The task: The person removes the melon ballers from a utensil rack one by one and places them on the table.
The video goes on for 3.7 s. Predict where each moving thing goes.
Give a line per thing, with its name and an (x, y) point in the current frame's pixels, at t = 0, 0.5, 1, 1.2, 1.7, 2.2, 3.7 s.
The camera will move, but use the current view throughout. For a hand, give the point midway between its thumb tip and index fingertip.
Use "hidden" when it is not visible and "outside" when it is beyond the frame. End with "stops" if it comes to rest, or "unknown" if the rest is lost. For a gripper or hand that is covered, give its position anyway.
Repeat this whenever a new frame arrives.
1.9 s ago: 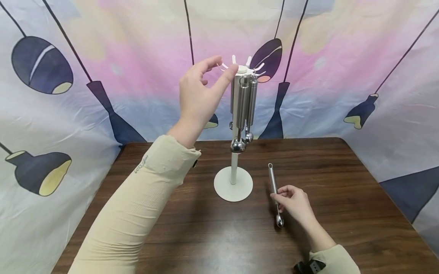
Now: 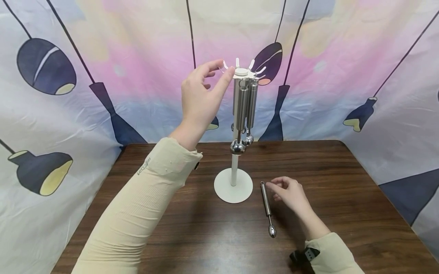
white rotating utensil rack: (235, 158) (236, 158) (235, 158) (235, 158) (236, 159) (235, 165) (238, 137)
large steel melon baller: (241, 118) (241, 118) (241, 118) (241, 118) (240, 118) (240, 120) (275, 161)
right hand: (264, 184) (262, 160) (251, 139) (245, 131) (234, 120) (234, 122) (268, 159)

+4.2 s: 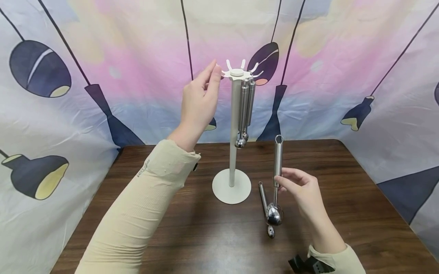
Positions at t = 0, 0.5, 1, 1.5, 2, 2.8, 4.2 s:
white rotating utensil rack: (233, 139) (234, 138) (233, 138) (233, 139) (233, 138) (233, 138) (232, 152)
large steel melon baller: (276, 181) (283, 194) (286, 201) (282, 208) (281, 210) stops
left hand: (212, 62) (215, 62) (221, 65) (220, 65) (221, 64) (220, 65) (215, 67)
right hand: (272, 175) (279, 187) (280, 194) (278, 200) (275, 203) (273, 205) (259, 158)

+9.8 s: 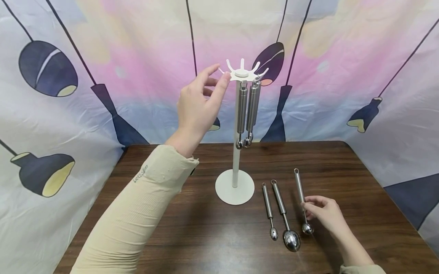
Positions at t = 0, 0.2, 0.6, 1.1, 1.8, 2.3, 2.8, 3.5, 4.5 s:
round steel melon baller: (302, 202) (301, 204) (299, 207) stops
right hand: (300, 203) (298, 205) (296, 208) (292, 209) (291, 211) (290, 204) (283, 184) (263, 162) (234, 132)

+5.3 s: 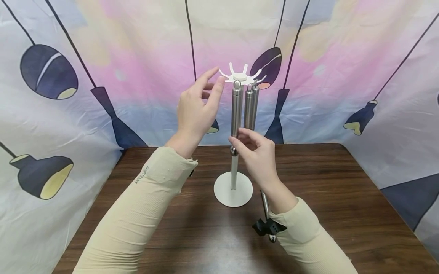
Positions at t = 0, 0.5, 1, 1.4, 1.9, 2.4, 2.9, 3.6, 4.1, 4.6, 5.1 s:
white rotating utensil rack: (235, 160) (235, 161) (236, 142) (236, 142) (236, 142) (236, 153) stops
small narrow steel melon baller: (236, 119) (242, 123) (258, 137) (268, 146) (278, 157) (288, 169) (298, 181) (304, 194) (307, 201) (305, 207) (305, 207)
right hand: (228, 134) (231, 139) (246, 152) (255, 159) (267, 168) (278, 181) (290, 190) (301, 199) (304, 205) (301, 209) (300, 210)

